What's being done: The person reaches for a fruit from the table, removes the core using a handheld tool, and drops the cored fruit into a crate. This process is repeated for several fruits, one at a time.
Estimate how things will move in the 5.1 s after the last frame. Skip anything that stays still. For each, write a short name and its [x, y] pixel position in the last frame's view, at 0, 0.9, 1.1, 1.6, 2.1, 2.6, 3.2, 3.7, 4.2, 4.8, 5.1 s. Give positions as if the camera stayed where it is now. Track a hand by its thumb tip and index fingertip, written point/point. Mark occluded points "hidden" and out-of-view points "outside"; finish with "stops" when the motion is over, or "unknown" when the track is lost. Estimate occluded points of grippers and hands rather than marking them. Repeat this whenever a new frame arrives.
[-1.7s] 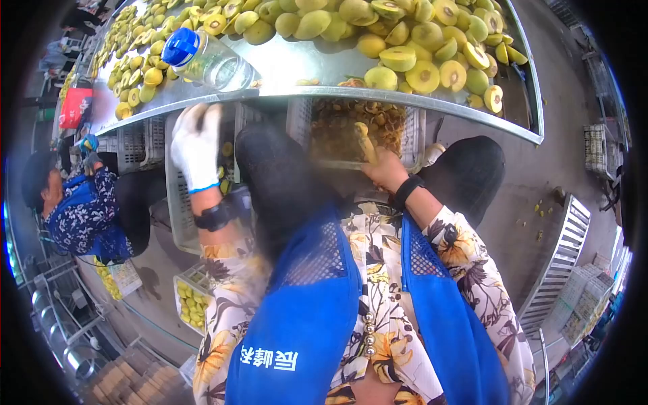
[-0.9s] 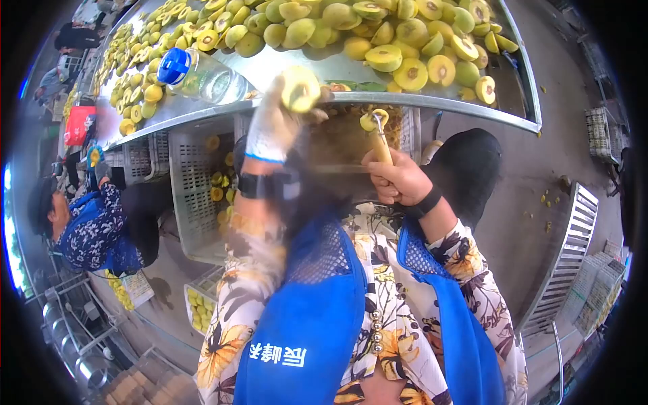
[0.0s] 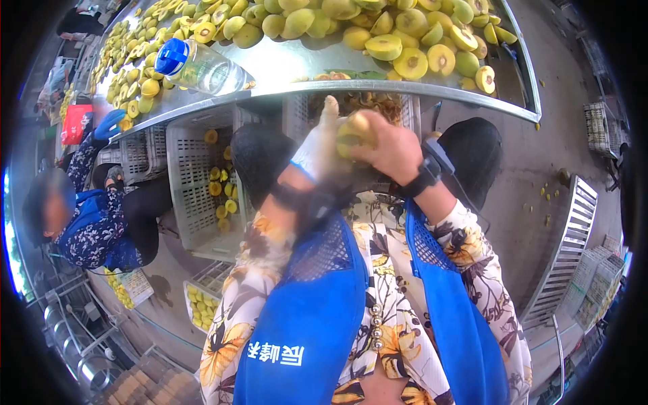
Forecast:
wooden-handled coring tool: [360, 126] [359, 129] [353, 133] [351, 134] [347, 146] [343, 145] [341, 150] [334, 153] [335, 159] [342, 158] [337, 152]
yellow-green peach half: [351, 136] [329, 116] [328, 118] [341, 118] [342, 126] [339, 121] [342, 126] [335, 128] [338, 132] [339, 130] [333, 122]
left hand: [332, 97]/[365, 122] [314, 102]/[337, 102] [303, 102]/[335, 100] [312, 103]/[331, 101] [329, 98]/[343, 113] [323, 97]/[335, 103] [327, 100]/[339, 108] [319, 98]/[332, 109] [319, 105]/[333, 115] [325, 102]/[339, 115] [306, 96]/[327, 106]
right hand: [355, 143]/[367, 120] [346, 144]/[352, 134] [350, 151]/[361, 132] [352, 154]/[363, 144] [353, 165]/[361, 160] [338, 165]/[342, 158] [337, 178]/[334, 172] [332, 184]/[329, 176] [333, 184]/[329, 178] [335, 189]/[332, 181] [331, 183]/[329, 175]

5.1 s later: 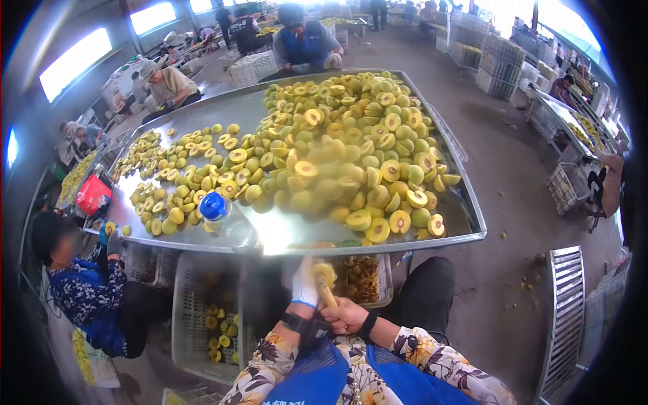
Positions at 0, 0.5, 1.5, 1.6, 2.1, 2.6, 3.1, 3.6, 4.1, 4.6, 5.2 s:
wooden-handled coring tool: [326, 293] [343, 282] [378, 244] [366, 249] [342, 274] [334, 280] [330, 286] [320, 287] [338, 269] [331, 278] [328, 286]
yellow-green peach half: [358, 220] [358, 220] [342, 248] [344, 261] [322, 273] [326, 270] [323, 276] [315, 271] [319, 272] [322, 267] [323, 274]
left hand: [306, 255]/[320, 263] [202, 284]/[198, 290] [349, 264]/[341, 226] [348, 278]/[340, 238] [305, 262]/[316, 257] [313, 262]/[316, 254] [321, 261]/[327, 262] [299, 249]/[320, 256] [308, 251]/[320, 255] [308, 255]/[317, 253] [317, 259]/[322, 259]
right hand: [322, 312]/[321, 308] [340, 297]/[343, 296] [368, 253]/[367, 244] [358, 257]/[359, 248] [339, 285]/[345, 274] [336, 296]/[344, 290] [339, 302]/[343, 293] [328, 301]/[329, 291] [332, 278]/[341, 271] [332, 290]/[340, 285] [334, 297]/[338, 292]

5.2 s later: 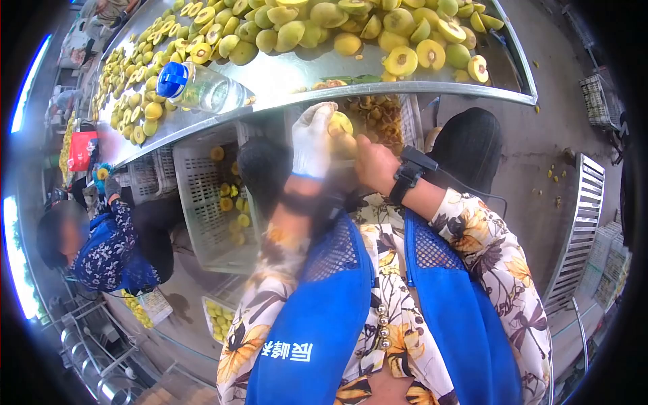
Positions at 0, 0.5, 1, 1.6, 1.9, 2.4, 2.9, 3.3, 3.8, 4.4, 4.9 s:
wooden-handled coring tool: [347, 143] [348, 147] [344, 145] [338, 148] [335, 143] [344, 147] [344, 149] [360, 132] [351, 137] [344, 137] [345, 139]
yellow-green peach half: [339, 127] [341, 132] [340, 127] [331, 132] [324, 128] [333, 126] [332, 130] [345, 154] [321, 128] [334, 123] [336, 124]
left hand: [328, 108]/[335, 107] [331, 115]/[335, 114] [331, 105]/[337, 108] [310, 112]/[322, 116] [306, 106]/[319, 110] [317, 107]/[331, 114] [317, 113]/[330, 118] [323, 113]/[347, 128] [290, 114]/[318, 110] [315, 116]/[324, 107] [318, 111]/[332, 109]
right hand: [358, 159]/[362, 151] [356, 170]/[345, 145] [347, 166]/[348, 158] [342, 166]/[340, 155] [335, 159]/[345, 149] [345, 161]/[351, 153] [348, 166]/[352, 154] [350, 146]/[361, 123] [344, 149]/[357, 135] [345, 156]/[357, 148] [351, 160]/[358, 150]

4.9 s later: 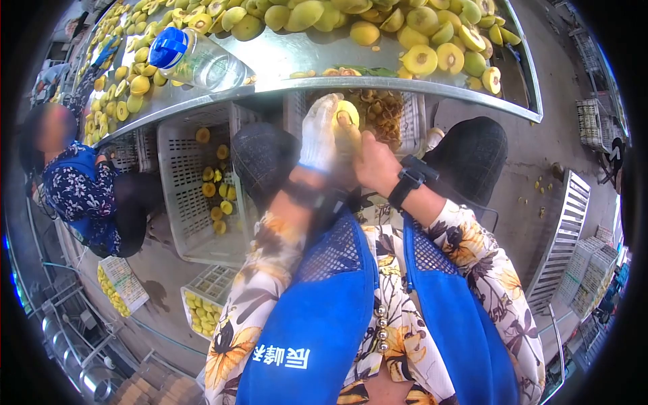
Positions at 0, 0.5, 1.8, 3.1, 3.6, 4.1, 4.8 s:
wooden-handled coring tool: [351, 133] [358, 182] [355, 172] [365, 127] [363, 133] [357, 133] [350, 132]
left hand: [330, 99]/[341, 99] [329, 93]/[350, 105] [329, 92]/[350, 102] [314, 87]/[338, 88] [316, 92]/[346, 101] [335, 98]/[347, 103] [330, 95]/[342, 99]
right hand: [357, 155]/[364, 146] [360, 196]/[352, 186] [355, 188]/[346, 175] [359, 139]/[371, 128] [358, 147]/[374, 138] [362, 150]/[369, 143] [347, 154]/[353, 151]

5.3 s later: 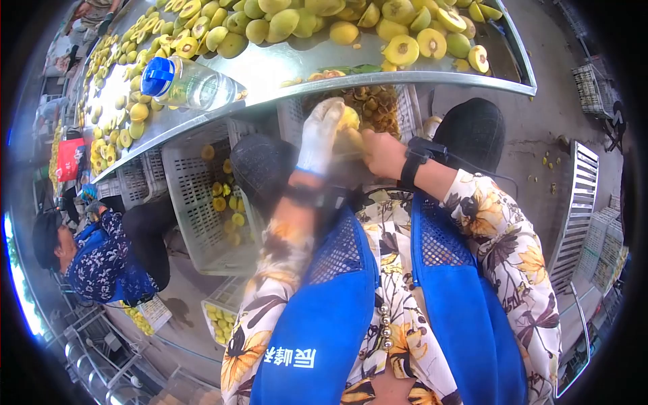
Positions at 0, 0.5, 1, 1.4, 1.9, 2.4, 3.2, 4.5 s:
wooden-handled coring tool: [354, 139] [345, 140] [335, 144] [332, 144] [341, 136] [353, 131] [387, 131] [361, 130]
yellow-green peach half: [347, 119] [341, 120] [331, 122] [332, 122] [322, 118] hidden hidden hidden
orange-yellow peach half: [343, 32] [343, 32] [343, 32] [343, 32] [343, 32] [343, 32] [343, 32] [351, 110]
left hand: [340, 108]/[344, 104] [323, 100]/[335, 102] [313, 101]/[328, 106] [315, 100]/[326, 103] [302, 104]/[313, 103] [197, 160]/[184, 158] [349, 73]/[340, 52] [340, 72]/[355, 83]
right hand: [364, 156]/[365, 143] [339, 160]/[341, 157] [335, 163]/[334, 156] [332, 171]/[332, 164] [333, 152]/[337, 147] [351, 145]/[357, 137] [384, 147]/[392, 125] [368, 149]/[377, 140]

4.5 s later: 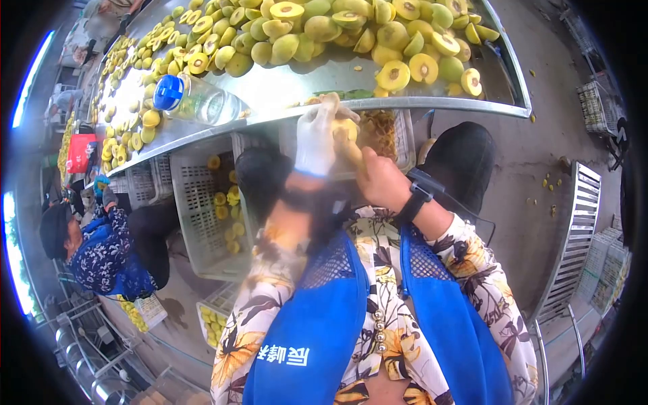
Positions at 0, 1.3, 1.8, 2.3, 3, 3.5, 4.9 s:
wooden-handled coring tool: [351, 151] [365, 150] [438, 122] [397, 108] [354, 142] [372, 143] [365, 152]
yellow peach half: [393, 76] [393, 76] [397, 72] [356, 103] [341, 119] [347, 121] [356, 122]
left hand: [331, 98]/[346, 107] [263, 94]/[248, 82] [406, 88]/[396, 53] [336, 102]/[341, 88] [315, 101]/[340, 104] [284, 86]/[344, 104] [337, 109]/[348, 103]
right hand: [356, 169]/[366, 161] [361, 165]/[369, 149] [420, 127]/[421, 115] [364, 118]/[363, 112] [360, 170]/[370, 160] [371, 171]/[364, 162] [363, 174]/[370, 167]

